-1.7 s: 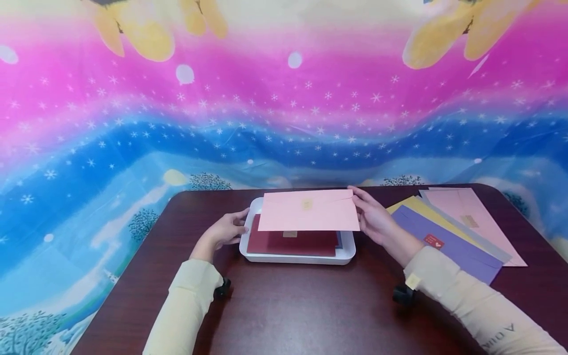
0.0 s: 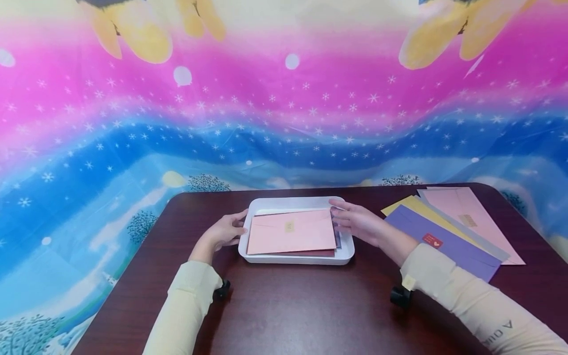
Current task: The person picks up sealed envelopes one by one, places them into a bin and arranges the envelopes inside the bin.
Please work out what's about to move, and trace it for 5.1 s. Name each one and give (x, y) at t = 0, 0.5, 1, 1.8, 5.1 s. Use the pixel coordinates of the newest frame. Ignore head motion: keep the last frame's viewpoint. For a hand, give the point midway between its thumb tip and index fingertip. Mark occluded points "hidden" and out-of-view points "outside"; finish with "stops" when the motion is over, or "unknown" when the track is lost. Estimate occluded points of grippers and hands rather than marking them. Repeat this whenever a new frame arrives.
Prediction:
purple envelope with red heart sticker: (436, 244) (436, 244) (436, 244) (436, 244) (425, 227)
right hand: (335, 207) (340, 204) (357, 201) (424, 207) (472, 220)

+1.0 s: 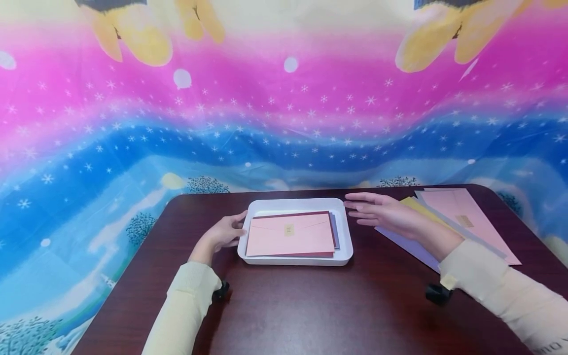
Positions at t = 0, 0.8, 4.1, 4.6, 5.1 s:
purple envelope with red heart sticker: (417, 248) (417, 248) (422, 227) (426, 222) (424, 210)
right hand: (355, 202) (422, 207) (468, 220) (480, 200) (480, 191)

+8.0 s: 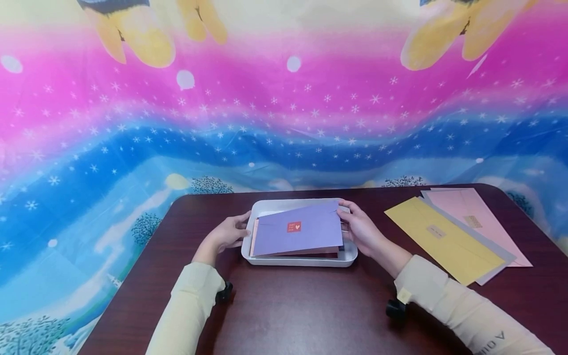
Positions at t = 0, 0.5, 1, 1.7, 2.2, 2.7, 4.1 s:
right hand: (340, 206) (336, 208) (342, 208) (350, 206) (358, 199) (376, 195) (442, 221)

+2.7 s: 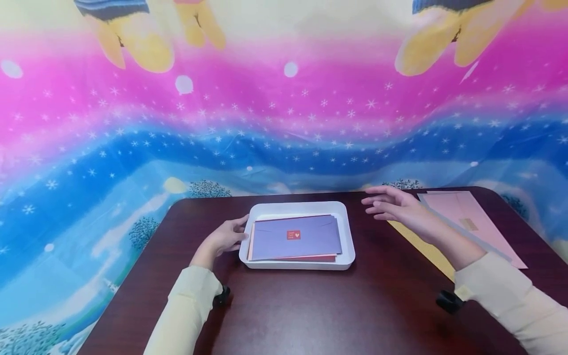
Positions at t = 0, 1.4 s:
right hand: (373, 197) (438, 223)

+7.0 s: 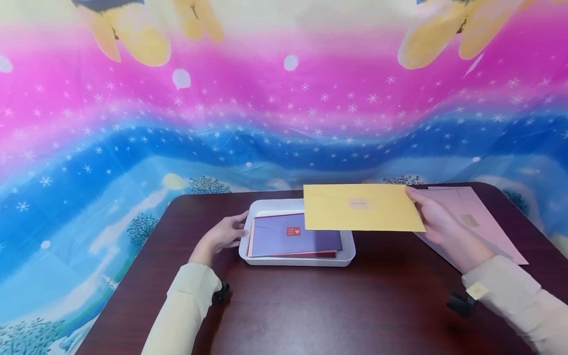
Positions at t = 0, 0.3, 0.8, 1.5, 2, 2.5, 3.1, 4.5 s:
yellow envelope: hidden (338, 209) (312, 220) (297, 227) (295, 232) (294, 231) (292, 238) (292, 238)

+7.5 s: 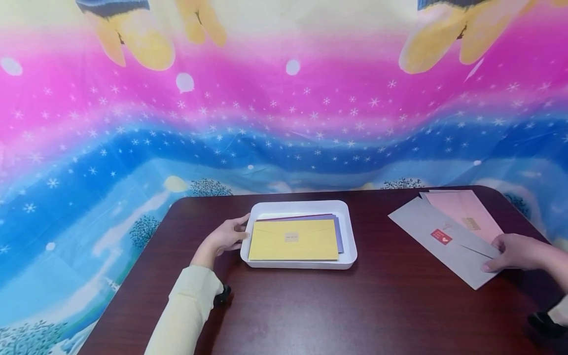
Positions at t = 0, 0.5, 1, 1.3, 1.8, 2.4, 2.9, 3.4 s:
gray envelope with red heart sticker: hidden hidden (436, 226) (433, 221) (433, 213) (415, 208) (383, 208) (349, 216)

